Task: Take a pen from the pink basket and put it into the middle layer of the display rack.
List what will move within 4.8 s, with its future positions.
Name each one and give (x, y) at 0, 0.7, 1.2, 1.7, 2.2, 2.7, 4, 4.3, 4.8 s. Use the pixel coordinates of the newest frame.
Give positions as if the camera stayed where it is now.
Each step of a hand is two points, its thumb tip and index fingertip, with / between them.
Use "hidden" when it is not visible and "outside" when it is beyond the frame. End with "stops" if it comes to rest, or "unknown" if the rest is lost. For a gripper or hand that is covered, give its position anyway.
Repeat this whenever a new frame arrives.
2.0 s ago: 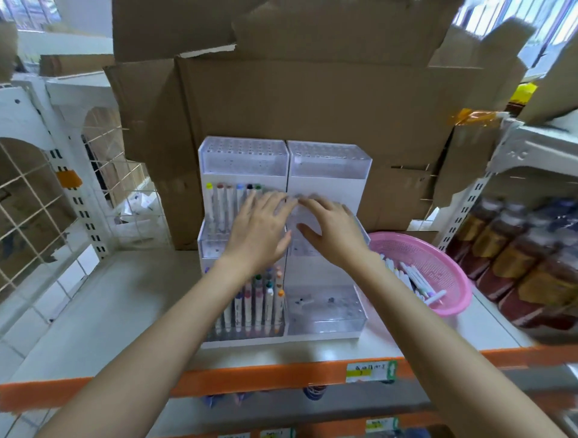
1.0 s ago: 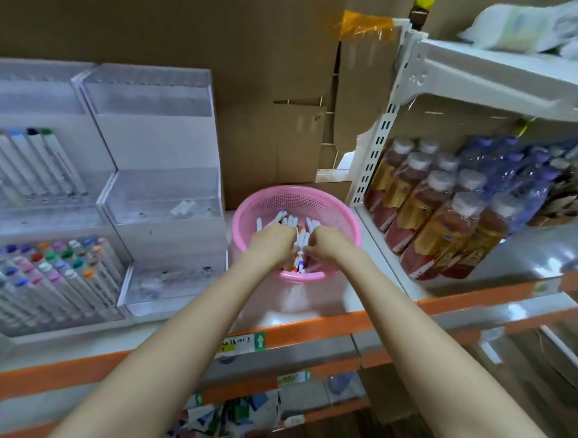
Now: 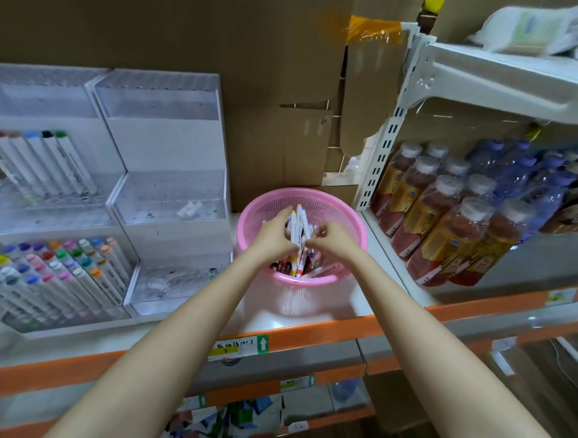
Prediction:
white marker with yellow cap: (294, 228) (282, 205) (145, 171) (20, 150) (54, 122) (68, 131) (80, 141) (84, 154) (92, 167)
white marker with purple cap: (305, 227) (293, 211) (181, 183) (70, 144) (88, 121) (95, 129) (94, 127) (98, 131) (105, 138)
left hand: (296, 251)/(293, 208) (284, 220)/(282, 172) (150, 182)/(125, 122) (28, 159)/outside (57, 122)/(22, 71) (69, 124)/(41, 85) (75, 130)/(59, 105) (75, 133)/(64, 124) (84, 152)/(69, 136)
right hand: (309, 246)/(313, 246) (288, 216)/(289, 202) (175, 190)/(177, 168) (60, 147)/(60, 126) (78, 127)/(83, 107) (84, 128)/(91, 116) (86, 127)/(91, 123) (87, 129)/(96, 124) (93, 136)/(105, 130)

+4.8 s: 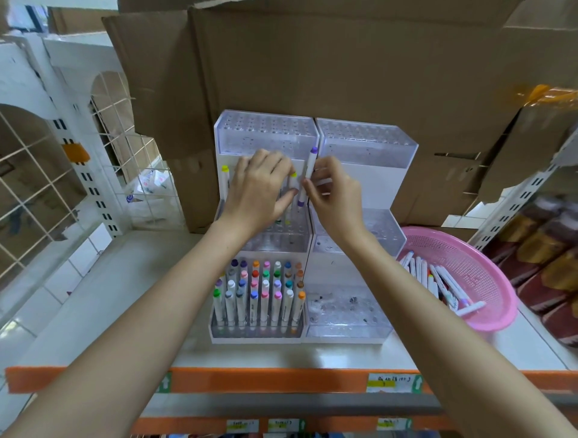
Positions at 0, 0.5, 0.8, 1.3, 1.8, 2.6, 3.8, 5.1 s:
white marker with purple cap: (307, 177) (302, 185) (302, 186) (300, 196) (303, 192) stops
left hand: (292, 188)/(285, 174) (283, 184)/(284, 170) (275, 184)/(283, 164) (271, 192)/(279, 168) (271, 194)/(279, 168) (445, 273)/(435, 251) (438, 284)/(423, 281) (441, 259)/(436, 248)
right hand: (304, 176)/(313, 171) (303, 187)/(305, 152) (302, 184)/(305, 153) (299, 191)/(305, 173) (301, 192)/(305, 170) (444, 270)/(441, 245) (437, 288)/(445, 282) (450, 260)/(444, 253)

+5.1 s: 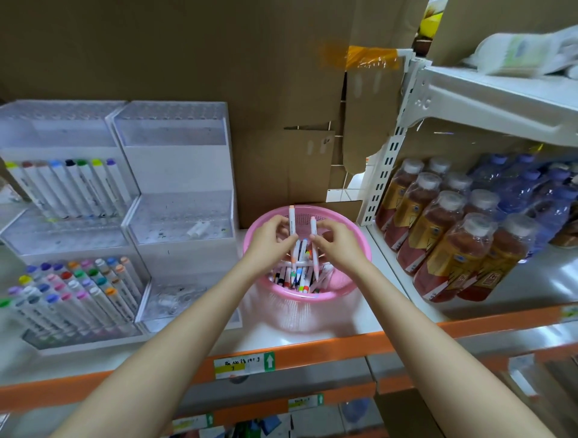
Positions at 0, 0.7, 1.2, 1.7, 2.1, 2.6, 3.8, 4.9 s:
white marker with pale orange cap: (293, 230) (180, 217) outside outside (8, 169) (16, 179) (18, 190) (20, 198)
white marker with pink cap: (314, 243) (210, 221) (53, 179) (22, 156) (8, 162) (15, 172) (13, 177) (12, 185)
left hand: (296, 233)/(294, 224) (184, 219)/(171, 171) (1, 184)/outside outside (9, 179)/outside (17, 188)/outside (17, 201)/(1, 172) outside/(6, 163)
right hand: (309, 234)/(308, 228) (203, 213)/(206, 199) (43, 170)/(47, 156) (13, 147)/(23, 136) outside/(11, 139) (5, 162)/(15, 152) (7, 172)/(2, 139) (12, 176)/(7, 151)

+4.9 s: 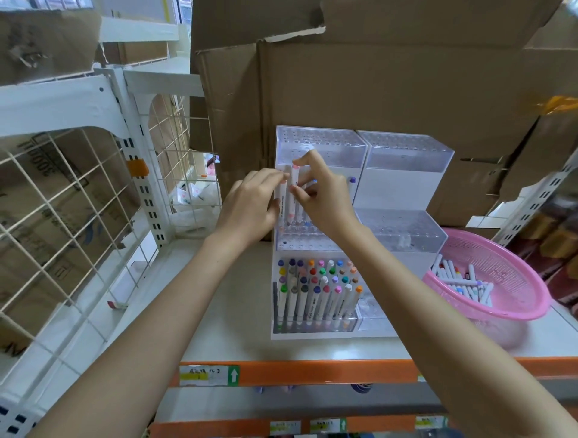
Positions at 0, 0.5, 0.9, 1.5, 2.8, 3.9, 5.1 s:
white marker with lilac cap: hidden hidden hidden hidden (464, 276) hidden (463, 197)
white marker with red cap: hidden hidden hidden hidden hidden (478, 280) (463, 204)
left hand: (273, 200)/(284, 176) (272, 200)/(285, 172) (282, 201)/(289, 168) (429, 243)/(423, 210) (455, 280)/(451, 277) (461, 272)/(468, 266) (464, 200)/(472, 163)
right hand: (295, 187)/(298, 167) (293, 201)/(294, 180) (302, 200)/(300, 171) (437, 234)/(438, 211) (467, 293)/(489, 294) (468, 290)/(476, 290) (458, 210)/(469, 170)

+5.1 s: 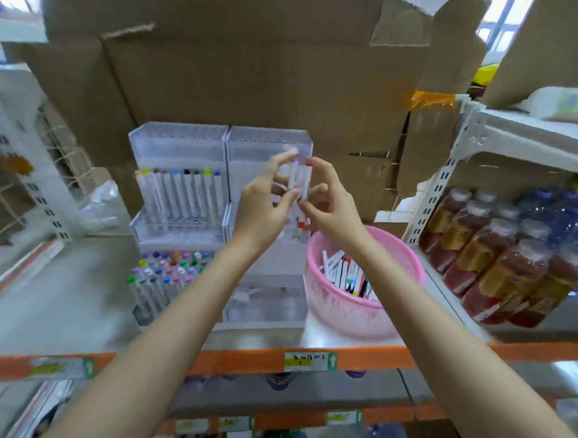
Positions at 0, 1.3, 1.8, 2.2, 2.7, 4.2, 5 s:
white marker with lilac cap: (293, 185) (153, 168) (153, 173) (156, 178) (165, 193) stops
white marker with red cap: (304, 193) (172, 168) (169, 167) (171, 169) (172, 174) (173, 195) (175, 198)
left hand: (296, 189)/(295, 152) (154, 164)/(148, 135) (157, 167)/(150, 138) (159, 172)/(153, 146) (165, 188)/(161, 175) (158, 193)/(159, 171) (156, 187)/(157, 165)
right hand: (301, 199)/(306, 160) (169, 171)/(170, 133) (166, 168)/(165, 131) (169, 170)/(167, 135) (172, 176)/(168, 142) (171, 183)/(171, 171) (175, 190)/(178, 164)

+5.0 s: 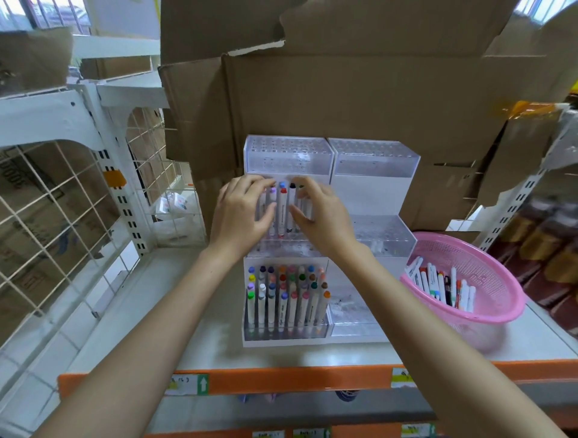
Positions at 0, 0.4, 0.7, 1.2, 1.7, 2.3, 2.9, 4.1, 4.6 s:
white marker with black cap: hidden hidden hidden hidden hidden (437, 267) (452, 229) (291, 180) (292, 185)
white marker with yellow cap: hidden hidden hidden hidden hidden (452, 273) (463, 234) (305, 180) (305, 182)
left hand: (272, 202)/(272, 180) (351, 235)/(347, 214) (443, 263)/(433, 245) (421, 277)/(422, 274) (438, 295)/(426, 282) (442, 270)/(436, 265) (454, 234)/(466, 194) (300, 178)/(293, 144) (297, 173)/(294, 152)
right hand: (289, 205)/(293, 179) (357, 240)/(358, 209) (441, 263)/(438, 235) (460, 290)/(455, 287) (438, 294)/(455, 293) (449, 271)/(455, 272) (459, 232)/(464, 219) (299, 177)/(308, 164) (303, 178)/(309, 173)

